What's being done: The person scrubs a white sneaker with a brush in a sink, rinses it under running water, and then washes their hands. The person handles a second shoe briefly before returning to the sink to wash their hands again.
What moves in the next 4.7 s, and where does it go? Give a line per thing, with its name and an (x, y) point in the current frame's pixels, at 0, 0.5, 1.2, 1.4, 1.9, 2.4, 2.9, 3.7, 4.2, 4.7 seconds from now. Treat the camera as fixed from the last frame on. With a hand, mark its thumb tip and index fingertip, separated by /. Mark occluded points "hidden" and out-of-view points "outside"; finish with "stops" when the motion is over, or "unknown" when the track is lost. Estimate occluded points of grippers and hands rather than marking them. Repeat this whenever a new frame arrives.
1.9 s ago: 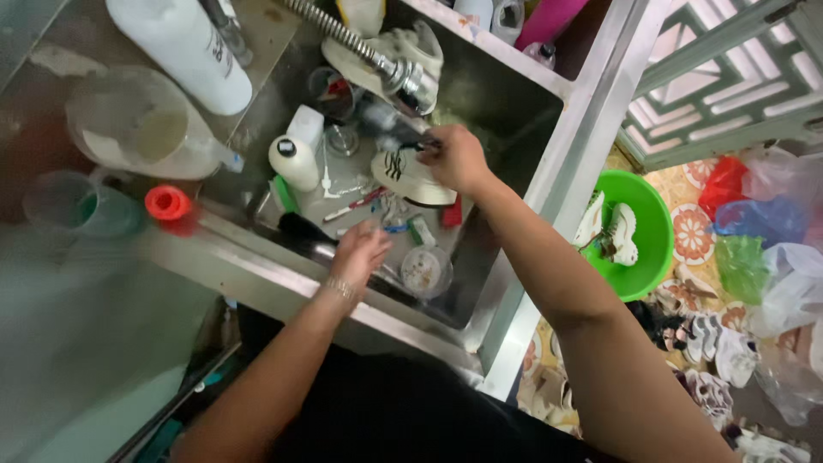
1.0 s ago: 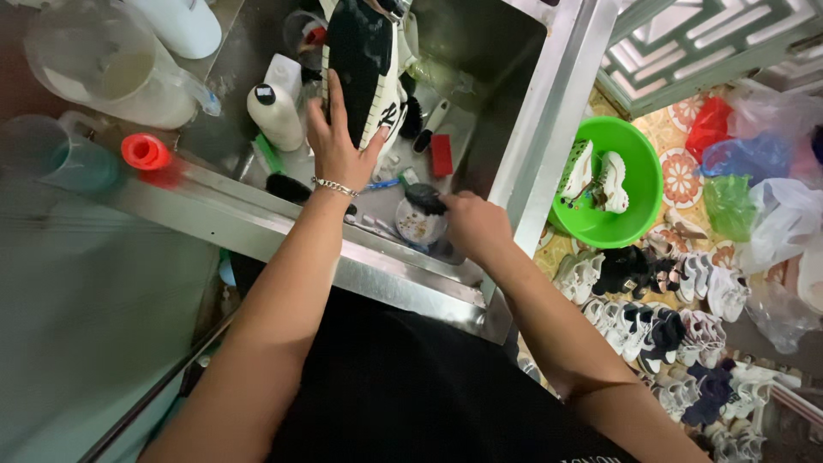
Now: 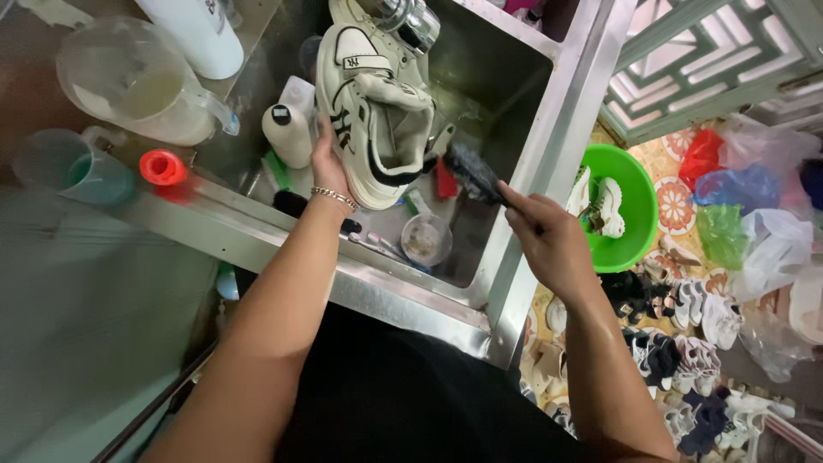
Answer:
white sneaker with black logo: (373, 113) (380, 125) (387, 125) (402, 140) (391, 144) (396, 168) (404, 176) (410, 184) (401, 169) (398, 147)
black scrub brush: (476, 176) (445, 181) (410, 187) (415, 188) (428, 191) (439, 196) (432, 225) (448, 214) (410, 222) (412, 210)
left hand: (323, 115)/(347, 108) (355, 121)/(367, 114) (366, 105)/(380, 108) (390, 127)/(398, 135) (393, 120)/(375, 124) (399, 146)/(391, 155) (399, 153)/(399, 160) (399, 160)/(407, 165) (384, 142)/(402, 162) (395, 130)/(394, 130)
right hand: (512, 217)/(502, 192) (418, 175)/(418, 178) (426, 204)/(419, 199) (436, 165)/(430, 164) (441, 211)/(439, 212) (464, 213)/(462, 214) (460, 244)/(459, 240) (467, 239)/(455, 232) (443, 238)/(419, 224) (427, 148)/(415, 153)

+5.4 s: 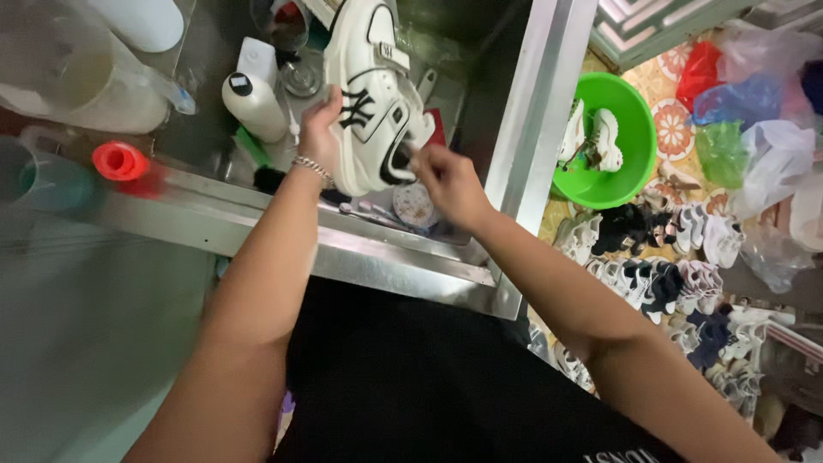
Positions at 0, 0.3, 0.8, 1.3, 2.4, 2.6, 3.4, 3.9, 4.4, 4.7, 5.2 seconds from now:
white sneaker with black logo: (369, 100) (383, 123) (383, 123) (377, 122) (352, 107) (364, 101) (365, 107) (364, 95) (344, 86) (351, 94) (379, 131)
black scrub brush: (404, 156) (441, 149) (409, 194) (412, 181) (464, 151) (465, 154) (408, 169) (405, 163) (423, 177) (432, 184) (416, 175)
left hand: (354, 74)/(353, 83) (364, 100)/(361, 131) (364, 108)/(369, 82) (348, 95)/(330, 124) (297, 82)/(322, 72) (315, 85)/(335, 80) (394, 131)/(357, 99) (383, 116)/(351, 91) (295, 76)/(323, 67) (303, 136)/(343, 102) (389, 115)/(375, 118)
right hand: (412, 166)/(419, 179) (468, 163)/(459, 155) (423, 203)/(413, 204) (437, 193)/(423, 175) (496, 179)/(489, 172) (496, 183)/(490, 176) (420, 176)/(422, 182) (419, 168)/(425, 176) (431, 213)/(428, 213) (468, 209)/(452, 192) (443, 180)/(437, 179)

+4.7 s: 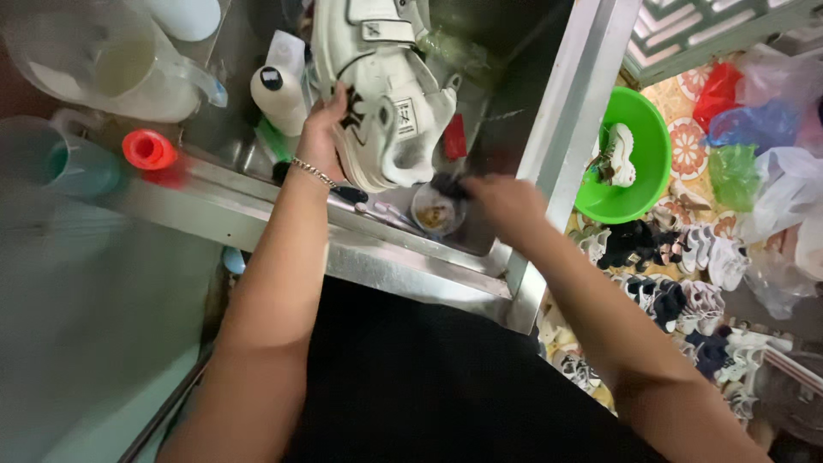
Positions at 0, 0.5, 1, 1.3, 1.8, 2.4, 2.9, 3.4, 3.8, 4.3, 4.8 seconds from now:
white sneaker with black logo: (377, 90) (403, 130) (404, 133) (406, 138) (411, 134) (415, 146) (413, 147) (414, 142) (414, 142) (416, 139) (415, 135)
black scrub brush: (450, 186) (441, 181) (440, 185) (449, 184) (460, 177) (443, 200) (462, 189) (427, 206) (421, 208) (466, 177) (422, 207)
left hand: (326, 130)/(368, 98) (416, 116)/(399, 116) (420, 125)/(396, 117) (416, 121)/(403, 116) (428, 128)/(394, 120) (425, 140)/(404, 135) (413, 132)/(412, 132) (408, 134)/(403, 132) (402, 136)/(406, 130) (405, 141)/(412, 132) (405, 130)/(396, 124)
right hand: (485, 215)/(470, 196) (466, 186)/(459, 185) (466, 202)/(457, 190) (469, 206)/(456, 190) (470, 195)/(467, 193) (467, 198)/(460, 195) (467, 192)/(467, 188) (448, 215)/(443, 208) (442, 214)/(436, 207) (466, 188)/(465, 185) (443, 224)/(433, 215)

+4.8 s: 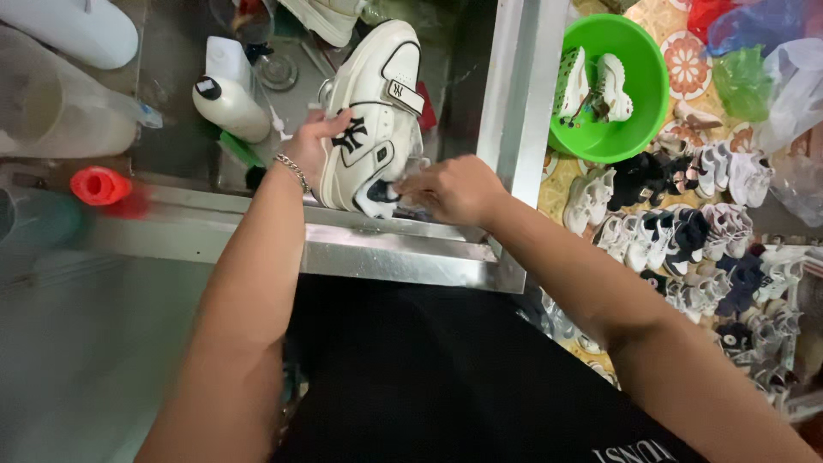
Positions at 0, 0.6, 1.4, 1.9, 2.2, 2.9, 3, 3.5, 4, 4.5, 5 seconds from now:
white sneaker with black logo: (370, 120) (327, 81) (386, 66) (388, 43) (381, 22) (369, 9) (374, 5) (393, 27) (390, 32) (334, 93) (336, 134)
black scrub brush: (383, 192) (416, 153) (400, 139) (387, 129) (387, 129) (387, 129) (387, 129) (387, 129) (387, 129) (387, 129) hidden
left hand: (356, 116)/(351, 112) (295, 74)/(283, 91) (300, 10)/outside outside (317, 51)/(327, 67) (377, 43)/(350, 69) (375, 22)/(352, 60) (411, 47)/(369, 66) (406, 40)/(362, 60) (367, 99)/(343, 89) (387, 200)/(368, 161)
right hand: (414, 204)/(403, 197) (418, 167)/(419, 149) (410, 56)/(377, 64) (403, 51)/(399, 45) (381, 37)/(410, 23) (379, 25)/(398, 3) (385, 10)/outside (399, 3)/(392, 38) (403, 33)/(384, 56) (400, 67)/(408, 71) (406, 114)/(415, 107)

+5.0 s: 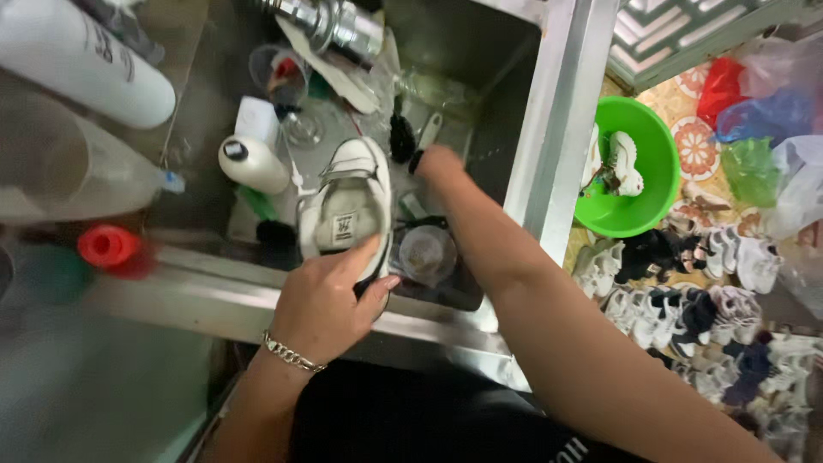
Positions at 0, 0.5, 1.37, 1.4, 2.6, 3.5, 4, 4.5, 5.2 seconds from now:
white sneaker with black logo: (347, 212) (369, 222) (376, 262) (376, 265) (385, 259) (422, 115) (424, 83) (422, 89) (428, 96)
small red brush: hidden hidden (433, 253) (426, 263) (440, 237) (429, 256) stops
left hand: (393, 286)/(378, 242) (391, 309)/(398, 252) (424, 319)/(400, 219) (425, 320)/(399, 220) (421, 312)/(367, 227) (404, 146)/(385, 145) (414, 101)/(391, 114) (404, 83)/(380, 125) (445, 138)/(374, 140)
right hand: (420, 176)/(430, 170) (398, 267)/(410, 255) (455, 243)/(457, 259) (450, 248)/(452, 266) (457, 232)/(468, 256) (420, 129)/(416, 120) (416, 90)/(427, 81) (421, 86)/(417, 97) (431, 95)/(420, 99)

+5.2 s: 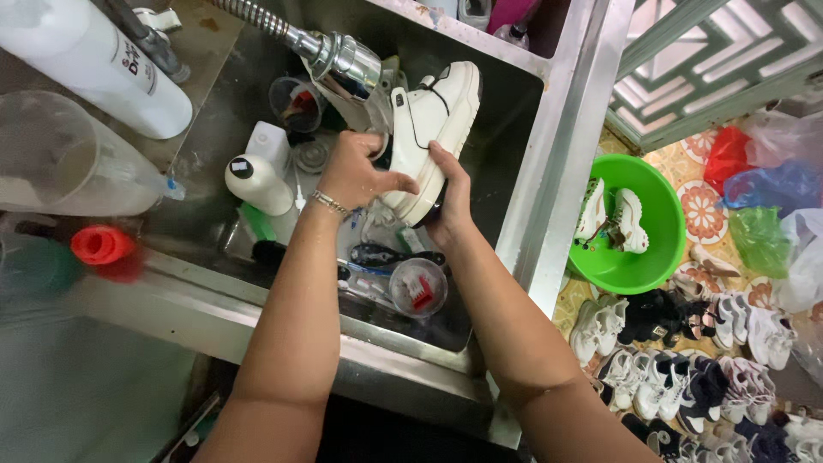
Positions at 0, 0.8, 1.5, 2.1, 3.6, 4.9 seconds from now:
white sneaker with black logo: (428, 139) (425, 146) (451, 99) (452, 89) (395, 172) (390, 183)
left hand: (439, 178)/(373, 175) (431, 128)/(385, 167) (401, 115)/(397, 160) (394, 146)/(402, 132) (373, 121)/(378, 137) (416, 108)/(417, 114)
right hand: (431, 138)/(423, 142) (431, 130)/(420, 144) (427, 133)/(486, 100) (425, 156)/(511, 106) (411, 163)/(419, 155) (380, 177)/(412, 147)

